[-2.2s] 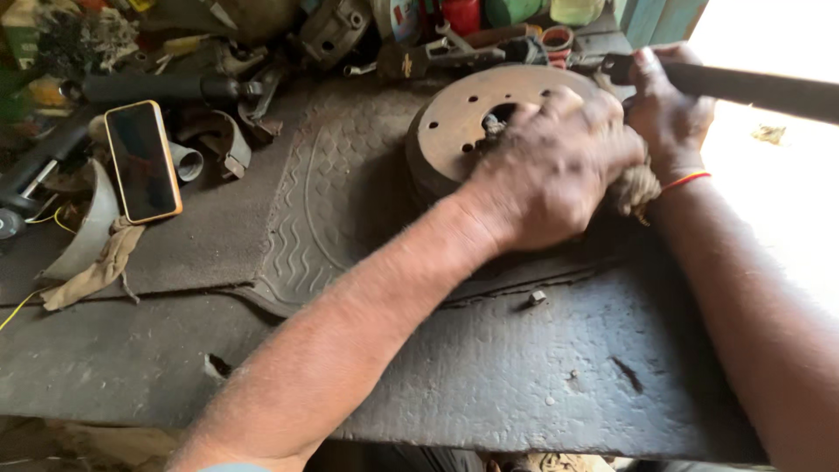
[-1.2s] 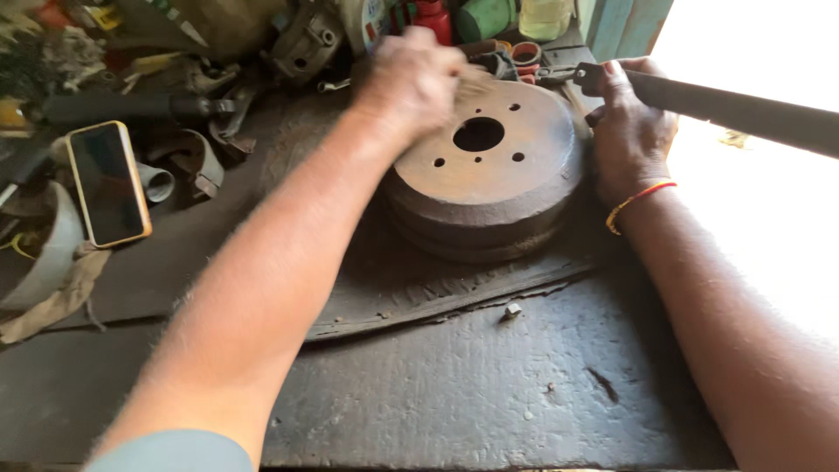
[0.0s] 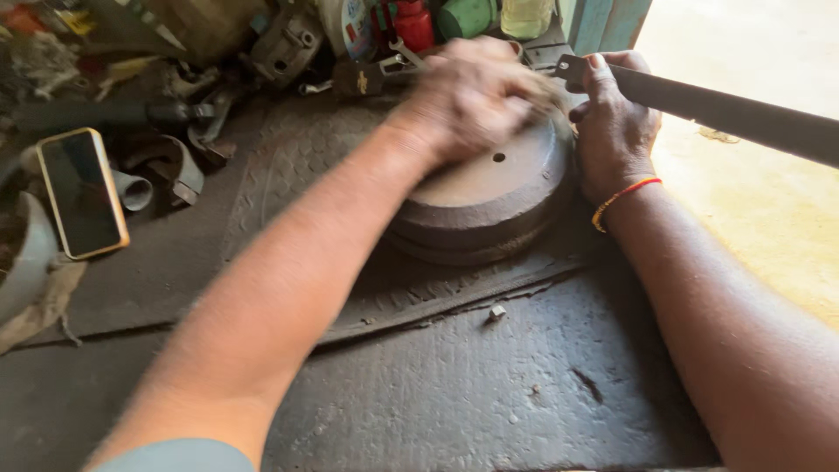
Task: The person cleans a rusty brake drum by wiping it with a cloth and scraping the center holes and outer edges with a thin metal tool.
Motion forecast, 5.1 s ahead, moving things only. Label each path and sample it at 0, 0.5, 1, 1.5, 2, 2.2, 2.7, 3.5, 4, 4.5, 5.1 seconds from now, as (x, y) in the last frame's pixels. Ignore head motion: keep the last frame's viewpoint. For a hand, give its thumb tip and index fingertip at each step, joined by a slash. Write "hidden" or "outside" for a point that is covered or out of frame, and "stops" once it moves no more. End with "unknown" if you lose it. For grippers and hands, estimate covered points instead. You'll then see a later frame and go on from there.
dirty brown cloth rag: (540, 94) (374, 117) (385, 118) (386, 117) (385, 116) (384, 116) (382, 113) (386, 114) (390, 108) (384, 113) (383, 109)
long flat metal blade: (714, 110) (689, 83) (627, 97) (633, 98) (618, 108) (629, 101) (619, 101) (604, 104) (608, 92) (625, 101) (636, 98)
left hand: (518, 97)/(531, 97) (363, 116)/(366, 114) (376, 116)/(381, 115) (377, 117)/(381, 115) (376, 115)/(380, 115) (376, 116)/(379, 113) (373, 113)/(377, 113) (374, 115)/(378, 114) (375, 118)/(379, 118) (374, 119)/(380, 120) (371, 108)/(378, 107)
right hand: (595, 65)/(590, 72) (617, 73)/(612, 83) (550, 110)/(551, 120) (545, 108)/(553, 121) (536, 117)/(536, 126) (546, 106)/(551, 123) (537, 110)/(539, 124) (515, 117)/(526, 126) (531, 99)/(540, 118) (540, 109)/(543, 118) (547, 129)/(549, 136)

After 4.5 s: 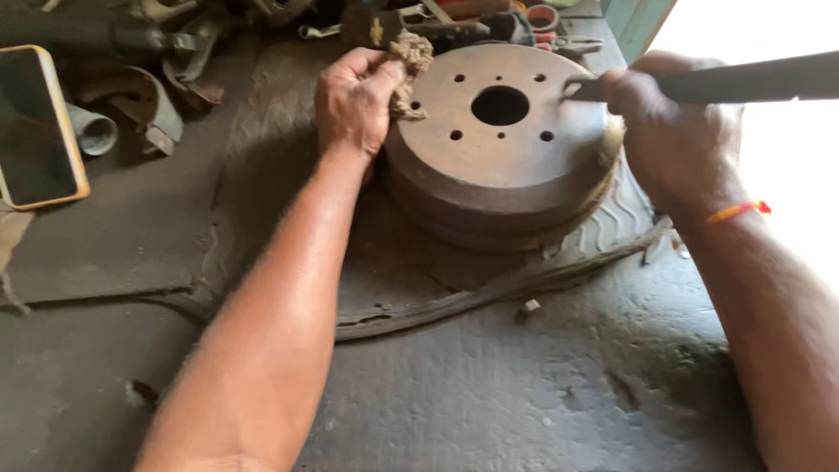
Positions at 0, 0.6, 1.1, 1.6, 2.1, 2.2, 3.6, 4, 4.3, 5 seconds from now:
long flat metal blade: (718, 84) (730, 82) (696, 96) (692, 86) (754, 87) (758, 83) (727, 75) (747, 91) (742, 100) (724, 138)
right hand: (615, 81)/(607, 94) (614, 107)/(610, 116) (602, 116)/(606, 134) (604, 101)/(601, 111) (590, 85)/(600, 102) (609, 77)/(603, 96) (593, 71)/(591, 94) (640, 74)/(631, 93) (621, 93)/(619, 113) (621, 97)/(617, 125)

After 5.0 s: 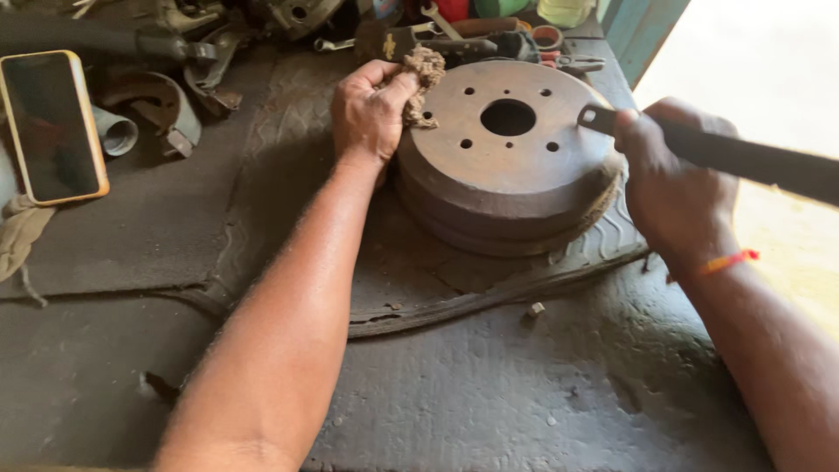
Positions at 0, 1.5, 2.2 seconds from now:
dirty brown cloth rag: (421, 77) (423, 76) (415, 38)
long flat metal blade: (721, 152) (719, 150) (760, 133)
left hand: (410, 75)/(413, 72) (411, 75)/(413, 75) (407, 20)/(410, 23)
right hand: (622, 111)/(618, 138) (622, 117)/(619, 137) (681, 99)/(672, 106)

